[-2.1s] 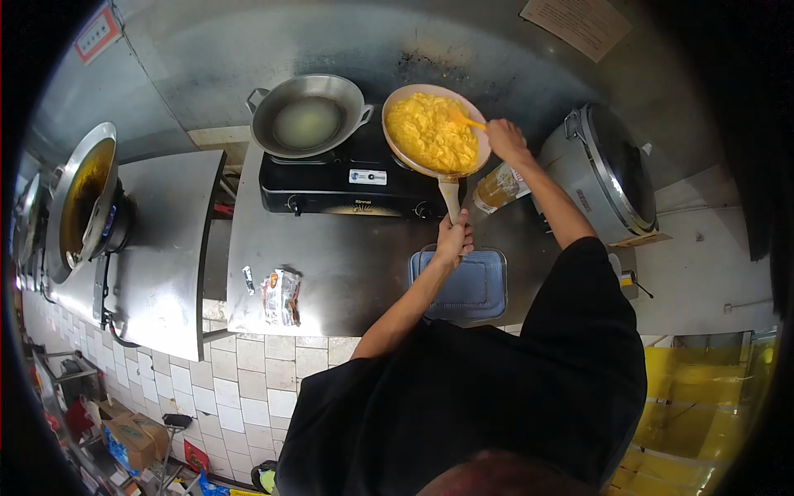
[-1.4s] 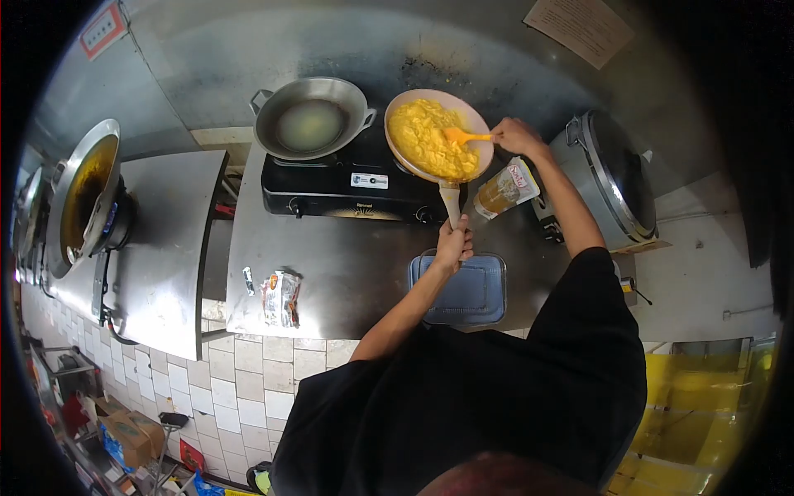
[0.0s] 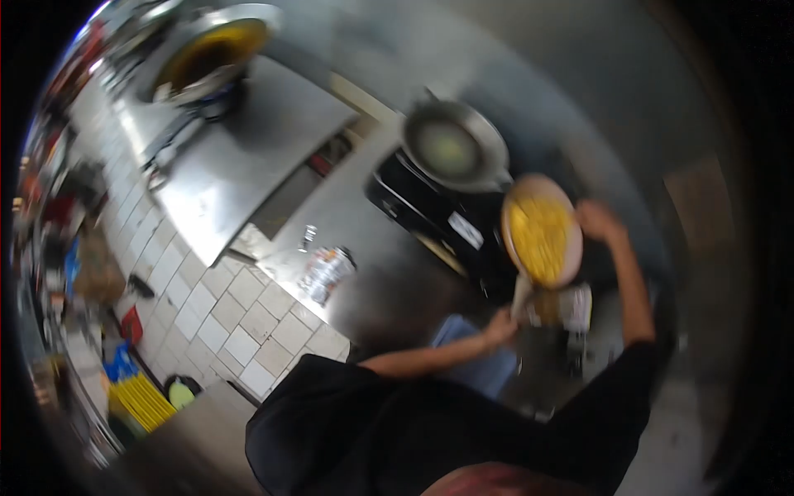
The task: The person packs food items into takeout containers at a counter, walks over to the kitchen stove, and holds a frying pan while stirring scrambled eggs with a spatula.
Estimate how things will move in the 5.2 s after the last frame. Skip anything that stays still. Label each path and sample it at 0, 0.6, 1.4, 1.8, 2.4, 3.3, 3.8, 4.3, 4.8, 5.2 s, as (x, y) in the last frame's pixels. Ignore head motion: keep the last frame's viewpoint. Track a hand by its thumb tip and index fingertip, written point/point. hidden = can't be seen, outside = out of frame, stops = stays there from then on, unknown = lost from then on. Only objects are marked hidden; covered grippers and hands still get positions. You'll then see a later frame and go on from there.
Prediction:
orange spatula: (569, 218) (554, 228) (563, 248) (567, 246) (569, 267) (561, 256) (570, 243) (543, 264) (559, 266) (558, 268)
right hand: (576, 216)/(582, 219) (576, 239)/(574, 236) (576, 256)/(575, 256) (579, 263)/(579, 261) (586, 282)/(586, 281) (577, 272)/(576, 268) (577, 257)/(578, 256) (562, 272)/(562, 269) (578, 276)/(580, 276) (576, 273)/(578, 269)

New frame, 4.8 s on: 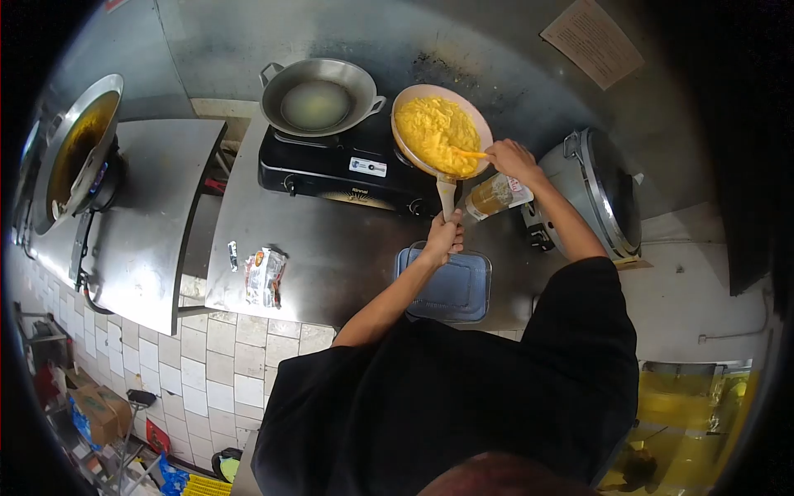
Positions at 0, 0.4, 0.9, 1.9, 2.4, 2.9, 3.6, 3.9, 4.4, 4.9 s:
orange spatula: (471, 154) (471, 156) (470, 149) (470, 151) (490, 156) (461, 128) (484, 114) (469, 109) (489, 113) (439, 97)
right hand: (495, 154)/(497, 153) (490, 151)/(492, 147) (487, 149)/(488, 147) (491, 152)/(493, 154) (511, 144)/(512, 140) (490, 125)/(488, 123) (498, 112)/(499, 109) (483, 114)/(477, 108) (521, 115)/(511, 111) (460, 92)/(449, 91)

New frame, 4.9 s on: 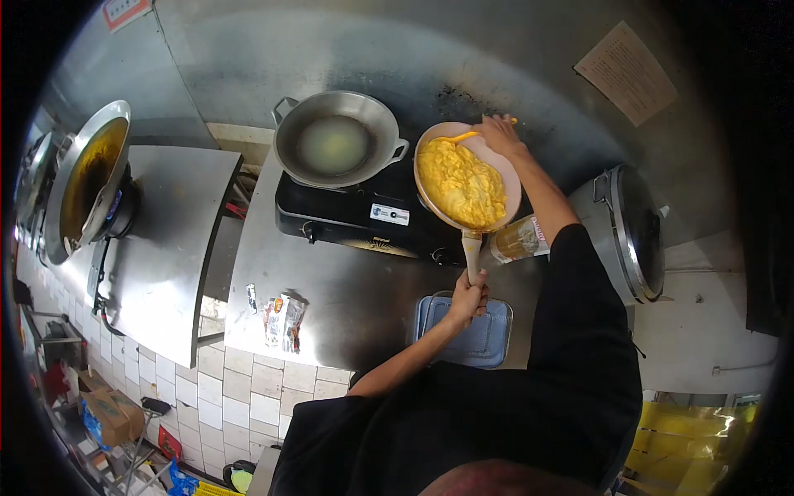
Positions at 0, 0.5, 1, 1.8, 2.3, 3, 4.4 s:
orange spatula: (465, 136) (497, 172) (485, 128) (446, 152) (470, 175) (483, 223) (495, 175)
right hand: (488, 132)/(476, 130) (524, 157)/(505, 160) (512, 129)/(503, 126) (461, 137)/(460, 134) (478, 165)/(480, 165) (508, 218)/(504, 214) (514, 186)/(513, 178)

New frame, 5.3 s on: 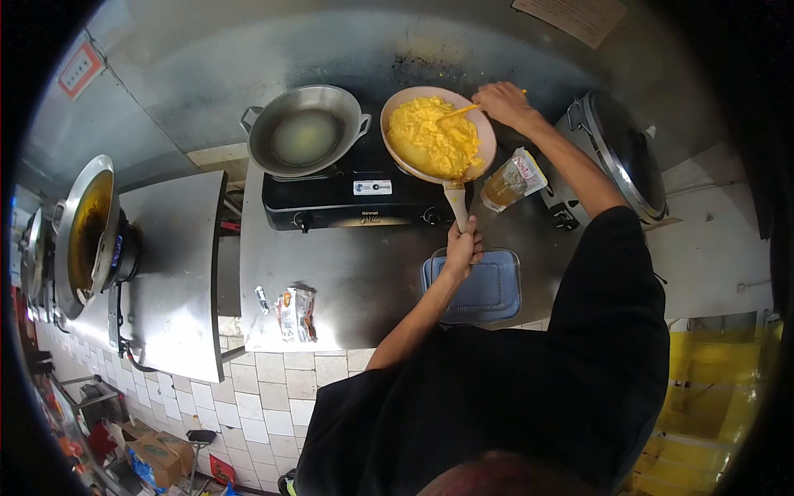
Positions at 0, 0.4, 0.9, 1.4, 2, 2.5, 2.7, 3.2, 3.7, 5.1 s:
pink frying pan with scrambled eggs: (439, 139) (440, 139) (441, 138) (442, 139) (446, 142) (459, 144) (465, 144) (474, 146) (468, 147) (456, 141)
orange spatula: (462, 110) (487, 147) (486, 133) (466, 113) (498, 138) (498, 163) (491, 172) (488, 178) (499, 189) (490, 152)
right hand: (485, 109)/(483, 105) (495, 125)/(493, 124) (506, 120)/(503, 118) (480, 116)/(480, 114) (524, 154)/(526, 149) (516, 190)/(515, 177) (505, 197)/(504, 186) (487, 210)/(485, 196) (499, 216)/(493, 204) (517, 162)/(512, 154)

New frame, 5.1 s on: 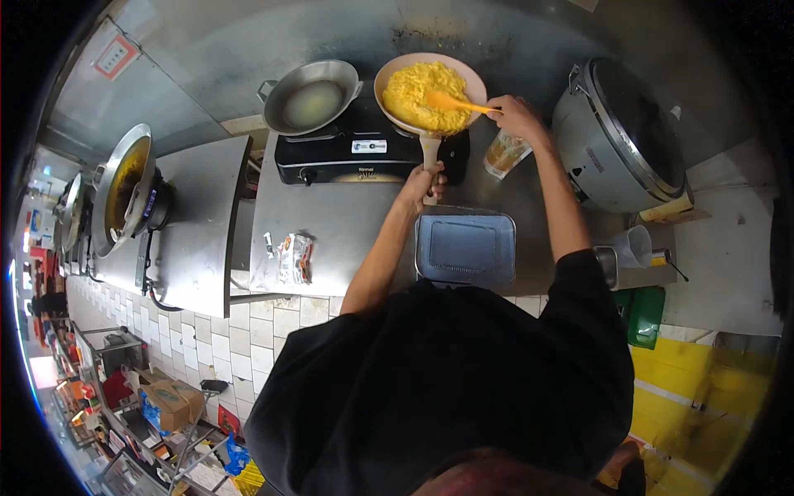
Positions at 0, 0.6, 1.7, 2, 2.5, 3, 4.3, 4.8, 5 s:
pink frying pan with scrambled eggs: (431, 98) (426, 96) (425, 97) (426, 97) (426, 98) (422, 99) (423, 96) (418, 93) (416, 91)
orange spatula: (463, 105) (439, 86) (434, 96) (433, 99) (440, 89) (447, 90) (465, 81) (455, 66) (443, 64)
right hand: (490, 114)/(487, 108) (460, 79)/(460, 78) (464, 82)/(464, 80) (456, 87)/(456, 87) (461, 76)/(464, 77) (468, 78)/(470, 76) (492, 74)/(490, 73) (473, 61)/(473, 64) (456, 58)/(455, 61)

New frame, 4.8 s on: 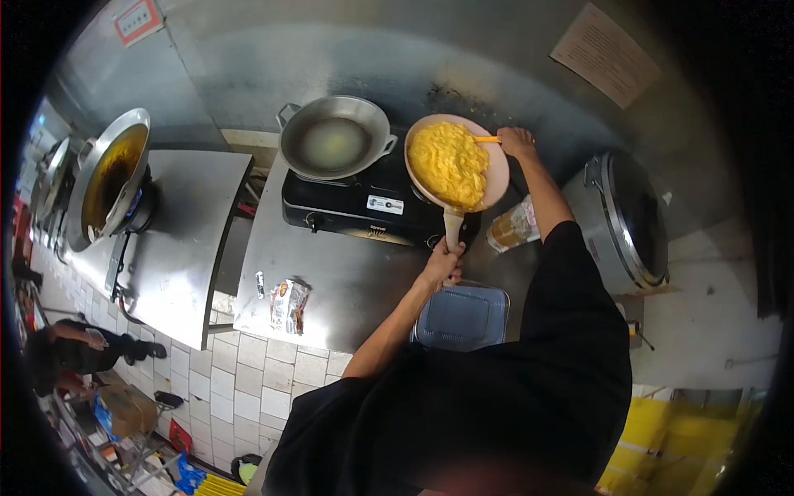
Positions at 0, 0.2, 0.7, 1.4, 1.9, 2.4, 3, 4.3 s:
orange spatula: (486, 139) (475, 134) (479, 178) (443, 189) (471, 154) (500, 144) (458, 133) (466, 159)
right hand: (505, 139)/(504, 140) (490, 131)/(487, 133) (511, 170)/(498, 167) (463, 192)/(463, 191) (486, 173)/(486, 174) (522, 148)/(520, 145) (480, 123)/(468, 125) (492, 172)/(489, 166)

